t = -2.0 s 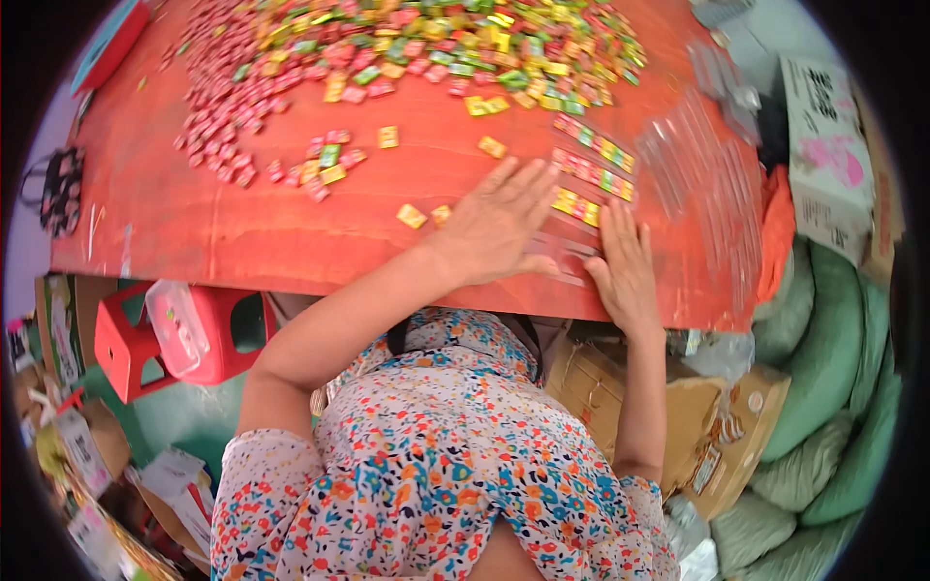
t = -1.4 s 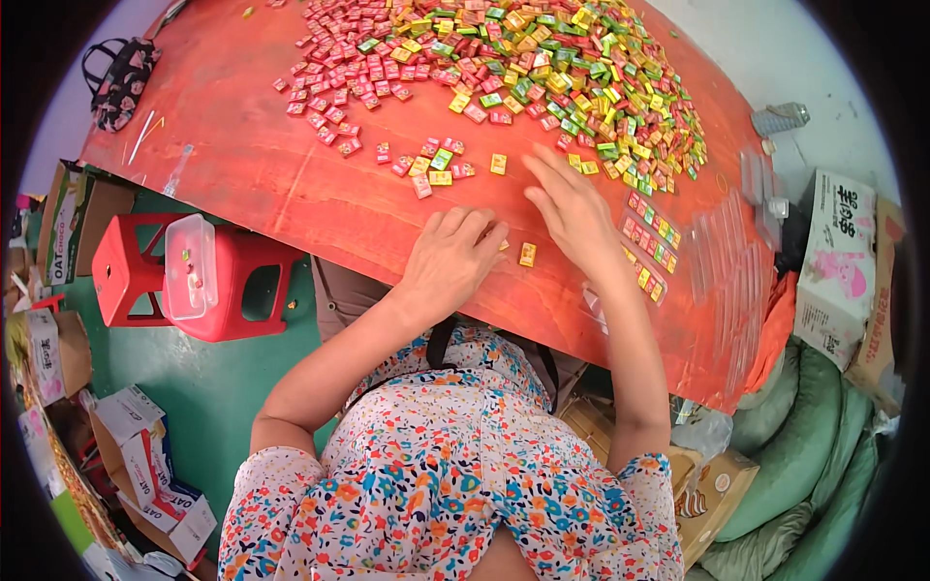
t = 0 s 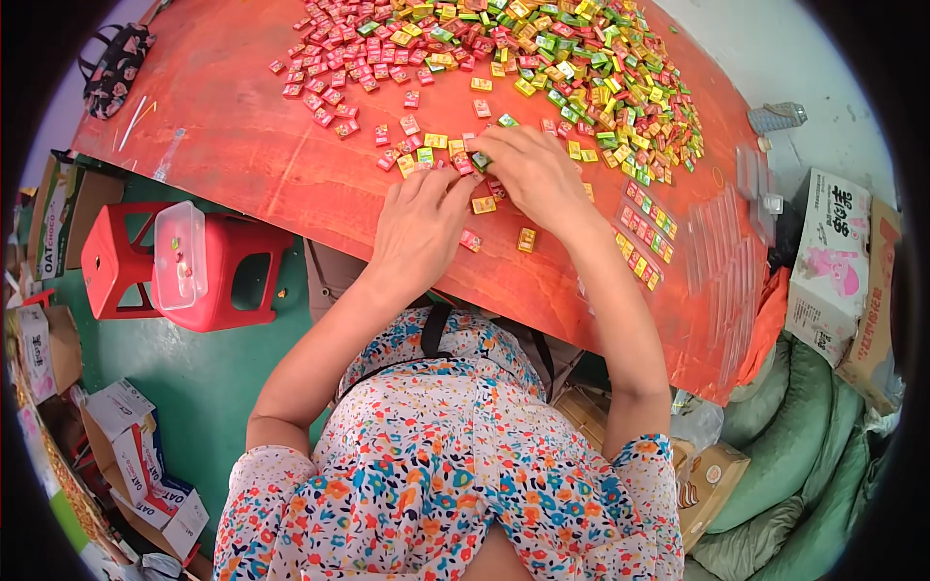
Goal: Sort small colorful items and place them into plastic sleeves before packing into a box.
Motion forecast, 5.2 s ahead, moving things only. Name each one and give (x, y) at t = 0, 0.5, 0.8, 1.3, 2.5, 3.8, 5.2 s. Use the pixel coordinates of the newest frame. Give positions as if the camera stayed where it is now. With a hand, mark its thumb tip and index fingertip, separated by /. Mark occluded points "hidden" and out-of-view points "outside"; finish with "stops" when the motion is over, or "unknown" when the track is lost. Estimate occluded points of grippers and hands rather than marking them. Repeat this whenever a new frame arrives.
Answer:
green wrapped candy: (480, 160) (498, 222) (500, 233) stops
orange-yellow wrapped candy: (482, 205) (482, 205) (482, 205) (497, 205) (516, 179) stops
red wrapped candy: hidden hidden hidden (522, 208) (527, 183) stops
left hand: (461, 213)/(470, 181) (459, 246)/(462, 220) (463, 213)/(466, 186) (482, 218)/(477, 204) (474, 179)/(475, 167) (474, 158)/(481, 142) (469, 202)/(470, 185)
right hand: (491, 162)/(479, 141) (495, 235)/(504, 208) (507, 198)/(492, 170) (526, 217)/(523, 192) (539, 200)/(545, 177) (557, 191)/(560, 171) (505, 203)/(496, 179)

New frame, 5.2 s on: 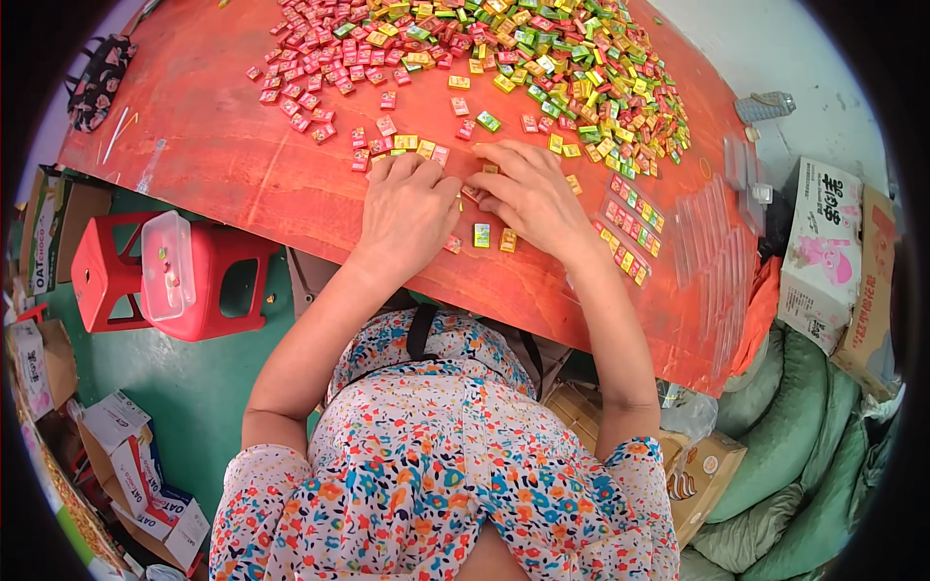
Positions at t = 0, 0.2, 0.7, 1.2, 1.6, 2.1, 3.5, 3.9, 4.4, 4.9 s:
left hand: (449, 203)/(450, 186) (450, 204)/(452, 184) (459, 179)/(462, 158) (467, 196)/(468, 167) (466, 195)/(468, 170) (447, 196)/(449, 163) (436, 154)/(441, 136) (445, 178)/(445, 166) (451, 192)/(452, 170) (461, 200)/(468, 166)
right hand: (486, 203)/(475, 179) (472, 195)/(474, 170) (512, 197)/(515, 171) (545, 183)/(550, 161) (542, 199)/(539, 172) (563, 203)/(566, 184) (560, 200)/(566, 178) (558, 200)/(563, 177) (535, 201)/(541, 175) (526, 206)/(530, 175)

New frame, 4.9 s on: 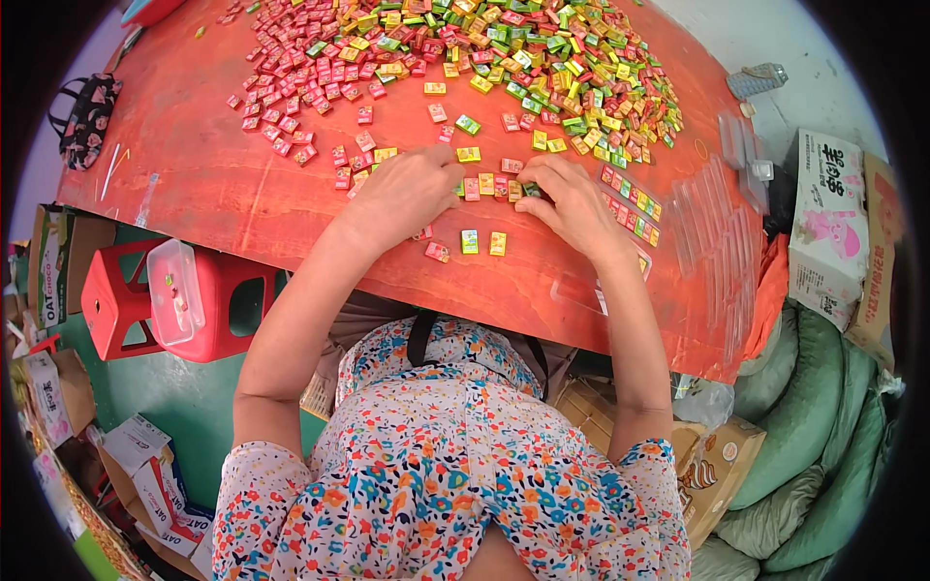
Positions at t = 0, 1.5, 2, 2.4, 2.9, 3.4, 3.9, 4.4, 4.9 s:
clear plastic candy tray: (600, 302) (600, 302) (600, 302) (600, 302) (600, 302) (600, 302) (600, 302) (590, 304) (605, 275)
clear tray of yellow and red candies: (641, 261) (641, 261) (641, 261) (641, 261) (641, 261) (641, 261) (641, 261) (641, 261) (614, 284)
orange-yellow wrapped candy: (487, 183) (568, 228) (595, 301) (597, 302) (597, 302) (597, 302) (597, 302) (585, 301) (601, 275)
red wrapped candy: (501, 187) (577, 230) (604, 304) (604, 307) (604, 307) (604, 307) (604, 307) (596, 308) (611, 281)
yellow wrapped candy: (514, 190) hidden (608, 305) (608, 307) (608, 310) (608, 312) (608, 312) (600, 311) (615, 285)
green wrapped candy: (530, 190) hidden (620, 311) (620, 313) (620, 316) (621, 319) (621, 319) (613, 318) (628, 289)
pink wrapped candy: (472, 189) hidden (580, 295) (583, 295) (583, 295) (583, 295) (583, 295) (572, 294) (587, 267)
green wrapped candy: (461, 189) hidden (568, 291) (569, 291) (571, 290) (572, 289) (572, 289) (560, 286) (574, 261)
left hand: (451, 207)/(455, 172) (543, 232)/(548, 210) (554, 307)/(578, 270) (531, 362)/(576, 286) (530, 354)/(569, 283) (579, 275)/(586, 199) (544, 235)/(552, 161) (545, 285)/(535, 271) (558, 247)/(547, 230)
right hand: (518, 206)/(519, 174) (556, 240)/(567, 211) (598, 317)/(613, 291) (570, 338)/(602, 292) (568, 341)/(599, 293) (618, 221)/(642, 189) (590, 236)/(611, 202) (606, 319)/(621, 308) (621, 287)/(638, 277)

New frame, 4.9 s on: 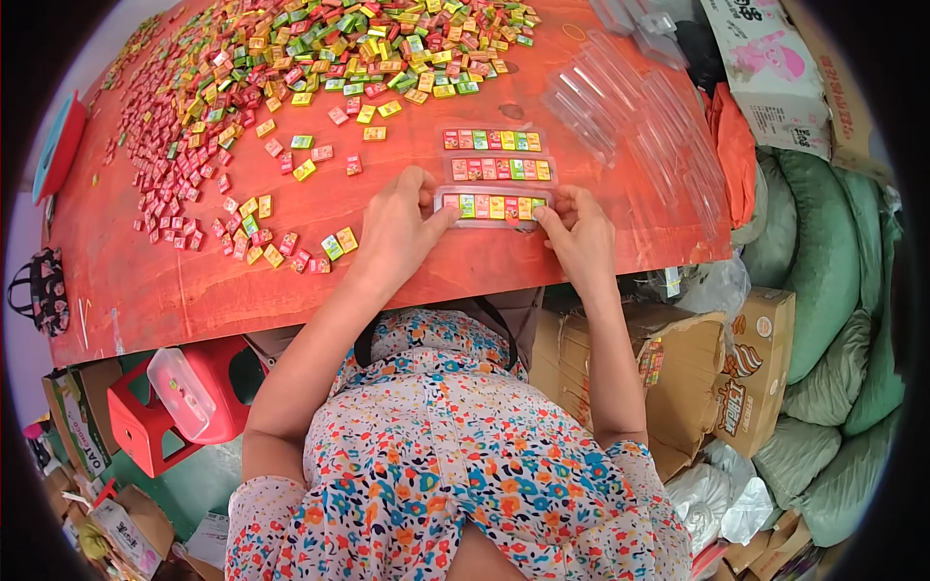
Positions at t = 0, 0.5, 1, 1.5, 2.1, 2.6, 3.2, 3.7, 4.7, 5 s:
clear plastic candy tray: (494, 206) (501, 170) (496, 140) (465, 129) (675, 302) (596, 434) (555, 427) (551, 423) (606, 426) (632, 426)
clear tray of yellow and red candies: (494, 212) (500, 177) (487, 147) (454, 132) (633, 286) (588, 435) (549, 427) hidden hidden hidden
clear tray of mostly pink candies: (500, 170) (506, 171) (519, 145) (509, 148) (714, 329) (598, 436) (561, 429) hidden hidden hidden
clear tray of mixed-color candies: (491, 139) (491, 139) (494, 152) (469, 142) (648, 300) (588, 436) (550, 429) hidden hidden hidden
orange-yellow wrapped candy: (497, 208) (508, 170) hidden hidden hidden hidden hidden hidden hidden hidden
red wrapped candy: (511, 208) (522, 169) hidden hidden hidden hidden hidden hidden hidden hidden
yellow wrapped candy: (525, 209) (535, 170) hidden hidden hidden hidden hidden hidden hidden hidden
green wrapped candy: (538, 208) (547, 168) hidden hidden hidden hidden hidden hidden hidden hidden
pink wrapped candy: (481, 206) (494, 171) hidden hidden hidden hidden hidden hidden hidden hidden
green wrapped candy: (466, 206) (479, 172) hidden hidden hidden hidden hidden hidden hidden hidden
left hand: (444, 202)/(427, 191) (460, 170)/(442, 161) (445, 134)/(430, 126) (414, 110)/(410, 115) (602, 274)/(616, 231) (540, 318)/(572, 290) (531, 305)/(553, 279) (536, 307)/(556, 281) (555, 309)/(572, 281) (520, 292)/(553, 270)
right hand: (541, 208)/(557, 189) (545, 168)/(560, 155) (532, 141)/(544, 131) (501, 132)/(505, 141) (671, 304)/(667, 282) (601, 438)/(597, 436) (560, 434)/(555, 432) (548, 433)/(554, 421) (685, 369)/(694, 361) (673, 372)/(676, 367)

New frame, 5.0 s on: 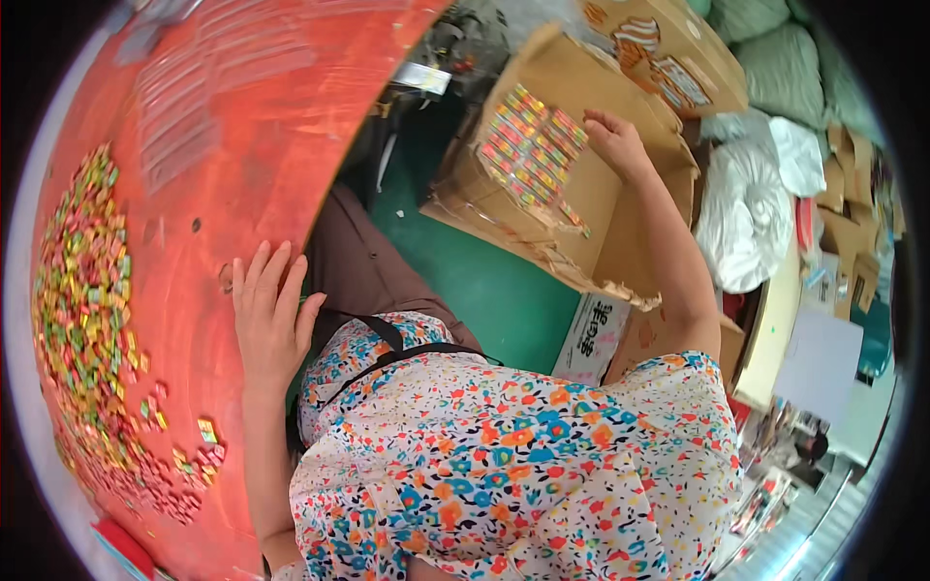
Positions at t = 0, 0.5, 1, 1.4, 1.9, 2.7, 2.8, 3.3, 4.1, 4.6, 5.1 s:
filled clear candy tray: hidden (568, 224) (561, 226) (572, 242) (559, 279) hidden hidden hidden hidden hidden hidden
right hand: (582, 124)/(581, 114) (573, 236)/(576, 229) (571, 233)/(572, 225) (578, 242)/(576, 239) (564, 273)/(562, 270) (555, 284)/(547, 265) (554, 287)/(547, 266) (560, 286)/(551, 270) (551, 284)/(548, 268) (553, 253)/(550, 228) (541, 248)/(534, 232)

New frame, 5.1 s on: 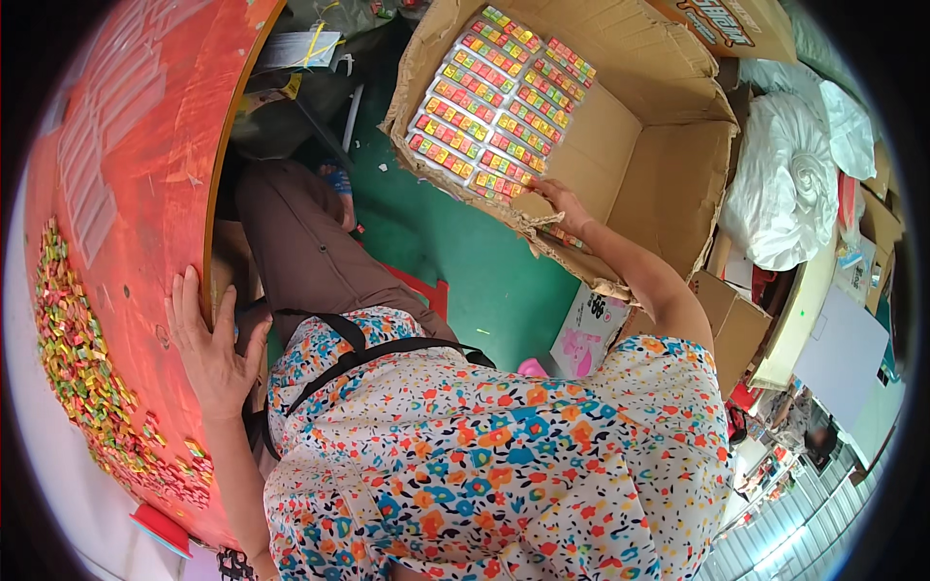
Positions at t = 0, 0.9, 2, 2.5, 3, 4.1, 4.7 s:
green wrapped candy: hidden hidden hidden (160, 376) (176, 380) (169, 372) (194, 376)
yellow wrapped candy: hidden hidden (169, 375) (151, 365) (149, 374) (149, 374) hidden
red wrapped candy: hidden hidden hidden (175, 379) (181, 393) (190, 409) (190, 409)
left hand: (254, 317)/(226, 285) (264, 318)/(231, 285) (174, 383)/(152, 408) (194, 416)/(168, 416) (200, 414)/(183, 420) (204, 415)/(181, 421) (192, 421)/(177, 423)
right hand: (540, 200)/(531, 180) (539, 180)/(528, 156) (199, 399)/(180, 401) (167, 370)/(150, 368) (185, 384)/(170, 386) (183, 378)/(161, 385) (159, 355)/(150, 368)

